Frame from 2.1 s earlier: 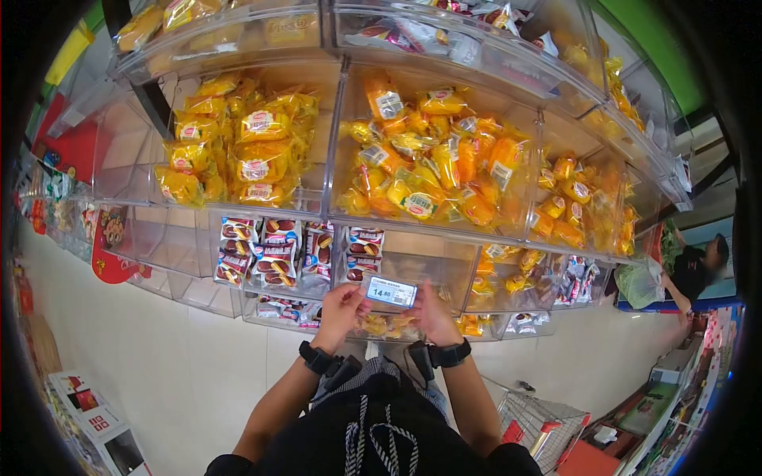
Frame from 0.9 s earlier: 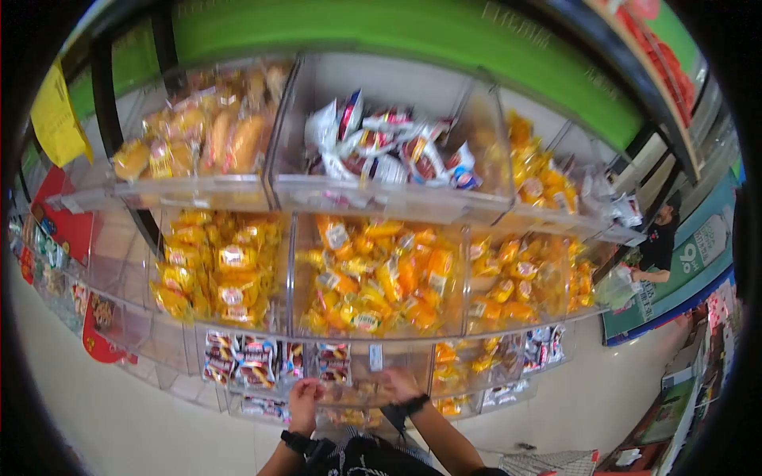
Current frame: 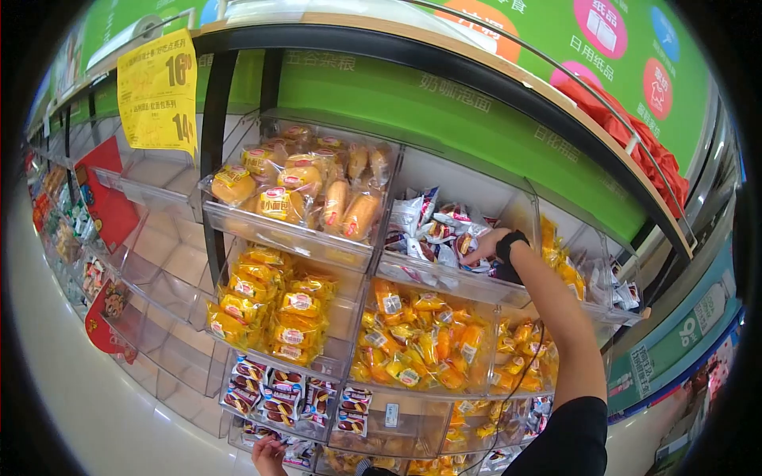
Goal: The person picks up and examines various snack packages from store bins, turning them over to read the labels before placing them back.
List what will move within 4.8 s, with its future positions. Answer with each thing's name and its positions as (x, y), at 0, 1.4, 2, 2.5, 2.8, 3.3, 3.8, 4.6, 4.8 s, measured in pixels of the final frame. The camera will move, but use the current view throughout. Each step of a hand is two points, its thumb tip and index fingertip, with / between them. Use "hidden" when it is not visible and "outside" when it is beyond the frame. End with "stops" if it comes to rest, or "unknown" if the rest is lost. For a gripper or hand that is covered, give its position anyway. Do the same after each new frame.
maroon chocolate pie packet: hidden (386, 385) (422, 412) (410, 418) (412, 417) (410, 413) (399, 414) stops
maroon chocolate pie packet: (469, 245) (471, 352) (468, 413) (472, 414) (469, 412) (475, 394) (485, 387) (475, 402) (471, 403)
left hand: (269, 443)/(270, 438) (371, 399)/(370, 376) (414, 434)/(400, 394) (407, 429)/(394, 402) (411, 429)/(393, 408) (410, 426)/(392, 406) (396, 425)/(379, 405) stops
right hand: (464, 264)/(482, 261) (456, 392)/(449, 361) (452, 440)/(453, 415) (468, 445)/(465, 430) (468, 439)/(463, 408) (483, 411)/(492, 380) (471, 411)/(478, 386) (455, 418)/(465, 397) (455, 419)/(463, 398)

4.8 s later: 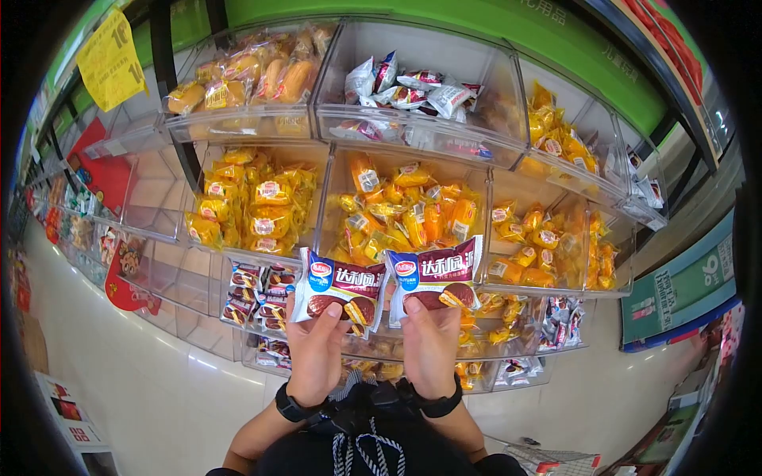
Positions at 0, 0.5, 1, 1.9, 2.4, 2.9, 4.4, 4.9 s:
maroon chocolate pie packet: (341, 293) (339, 292) (341, 291) (277, 346) (369, 313) (357, 309) (334, 298) hidden
maroon chocolate pie packet: (433, 277) (431, 280) (419, 290) (356, 328) (345, 329) stops
maroon chocolate pie packet: hidden hidden hidden hidden hidden hidden (415, 73) (366, 286)
maroon chocolate pie packet: hidden hidden hidden hidden hidden hidden (440, 42) (439, 238)
left hand: (336, 307)/(317, 281) (335, 309)/(315, 283) (333, 306)/(326, 284) (276, 355)/(267, 352) (330, 344)/(327, 341) (297, 358)/(298, 358) (256, 322)/(265, 321) (357, 297)/(361, 261)
right hand: (413, 300)/(427, 273) (410, 304)/(417, 277) (446, 293)/(433, 274) (351, 342)/(359, 338) (369, 316)/(369, 307) (357, 314)/(377, 300) (454, 76)/(438, 57) (415, 289)/(404, 282)

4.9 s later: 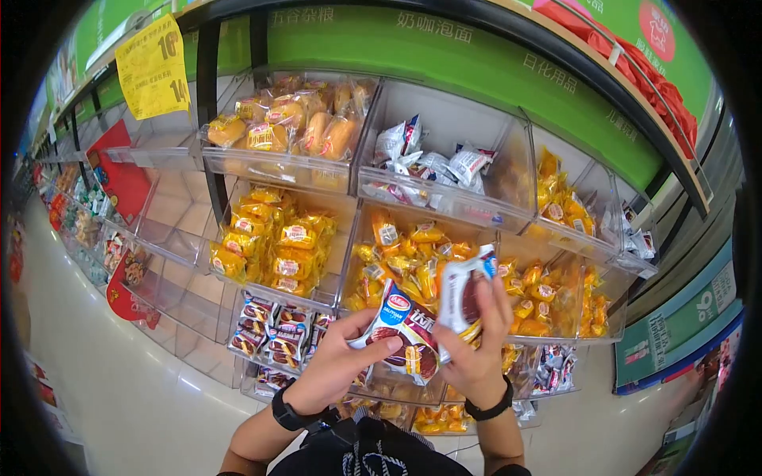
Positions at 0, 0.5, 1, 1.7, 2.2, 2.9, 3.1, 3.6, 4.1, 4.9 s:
maroon chocolate pie packet: (402, 333) (406, 346) (404, 348) (391, 358) (389, 355) (392, 356) (352, 337) (284, 365) (280, 368) (305, 360)
maroon chocolate pie packet: (464, 297) (452, 337) (443, 337) (429, 329) (427, 323) (428, 324) (423, 333) (359, 355) (370, 359) (353, 335)
left hand: (397, 342)/(398, 312) (396, 360)/(388, 339) (377, 353)/(386, 336) (399, 360)/(387, 338) (398, 355)/(385, 336) (400, 357)/(384, 336) (356, 339)/(348, 320) (283, 365)/(280, 356) (266, 363)/(276, 362) (298, 355)/(302, 353)
right hand: (441, 337)/(437, 332) (439, 368)/(471, 338) (423, 361)/(458, 335) (415, 371)/(454, 334) (413, 366)/(451, 331) (415, 367)/(454, 331) (418, 358)/(445, 327) (374, 373)/(361, 366) (372, 367)/(385, 349) (360, 335)/(359, 337)

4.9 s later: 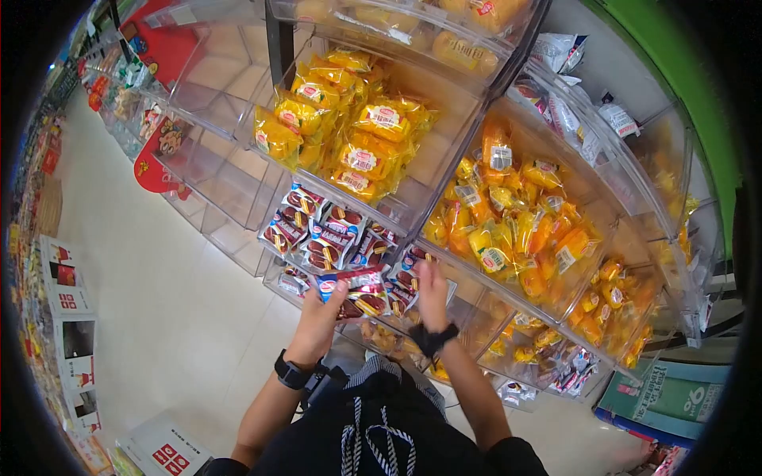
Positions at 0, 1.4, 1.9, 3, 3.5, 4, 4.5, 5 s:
maroon chocolate pie packet: (352, 293) (390, 326) (418, 285) (353, 319) (338, 313) (348, 310) (359, 305) (360, 297)
maroon chocolate pie packet: (411, 264) (411, 264) (411, 264) (417, 266) (416, 272) (418, 300) (405, 319) (408, 314)
left hand: (346, 286)/(350, 281) (386, 331)/(384, 322) (318, 304)/(327, 302) (349, 316)/(352, 317) (330, 312)/(336, 313) (341, 307)/(339, 294) (385, 335)/(378, 315) (387, 331)/(383, 314)
right hand: (424, 266)/(420, 266) (398, 330)/(397, 317) (420, 289)/(422, 280) (416, 276)/(422, 275) (420, 275)/(422, 273) (433, 311)/(434, 294) (417, 331)/(424, 310) (418, 328)/(427, 309)

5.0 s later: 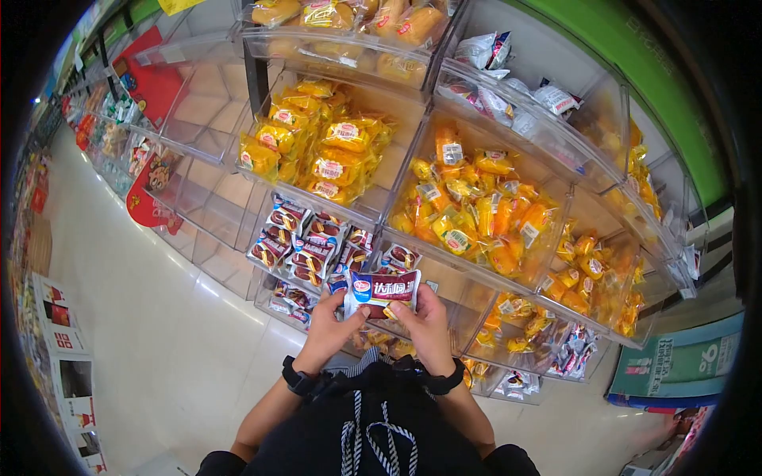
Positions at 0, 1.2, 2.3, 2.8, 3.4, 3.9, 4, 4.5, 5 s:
maroon chocolate pie packet: (338, 284) hidden (354, 305) (365, 319) (368, 310) (374, 313) (372, 311) (387, 314) (418, 317)
left hand: (366, 312)/(362, 300) (368, 314)/(363, 299) (352, 314)/(334, 283) (357, 314)/(356, 314) (365, 317)/(365, 311) (370, 319)/(369, 314) (371, 315)/(372, 313) (371, 301)/(368, 303) (399, 324)/(395, 318)
right hand: (393, 304)/(400, 288) (389, 307)/(396, 291) (389, 302)/(389, 293) (380, 321)/(375, 312) (382, 318)/(379, 305) (380, 317)/(379, 308) (377, 318)/(378, 307) (394, 304)/(392, 300) (422, 323)/(420, 311)

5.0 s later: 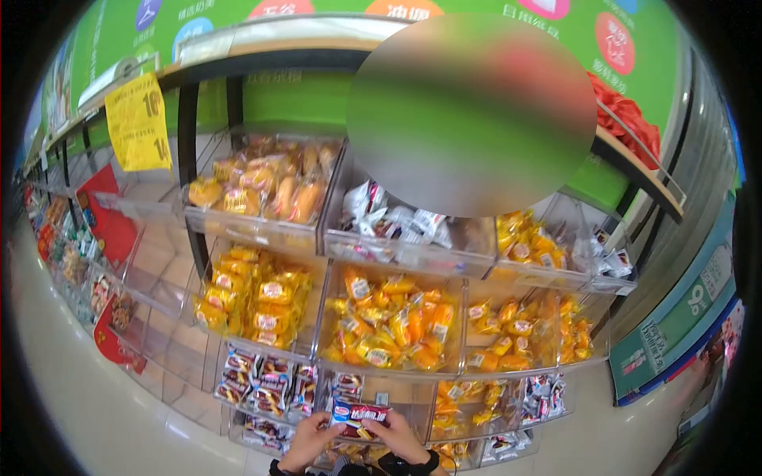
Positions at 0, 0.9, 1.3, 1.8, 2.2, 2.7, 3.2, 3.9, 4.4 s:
maroon chocolate pie packet: (360, 419) (373, 416) (370, 416) (363, 410) (368, 405) (365, 405) (344, 404) (264, 389) (291, 356)
maroon chocolate pie packet: (356, 199) (356, 199) (356, 199) (356, 199) (356, 199) (356, 199) (356, 199) (359, 208) (349, 301)
left hand: (344, 427)/(341, 424) (357, 425)/(356, 416) (358, 427)/(357, 417) (352, 419)/(351, 410) (358, 419)/(356, 402) (356, 414)/(354, 406) (340, 410)/(339, 401) (265, 397)/(264, 386) (288, 375)/(300, 371)
right hand: (364, 422)/(362, 415) (377, 418)/(376, 410) (377, 418)/(375, 412) (378, 418)/(377, 404) (374, 417)/(373, 406) (374, 419)/(374, 403) (363, 416)/(372, 383) (340, 201)/(361, 200) (378, 305)/(363, 281)

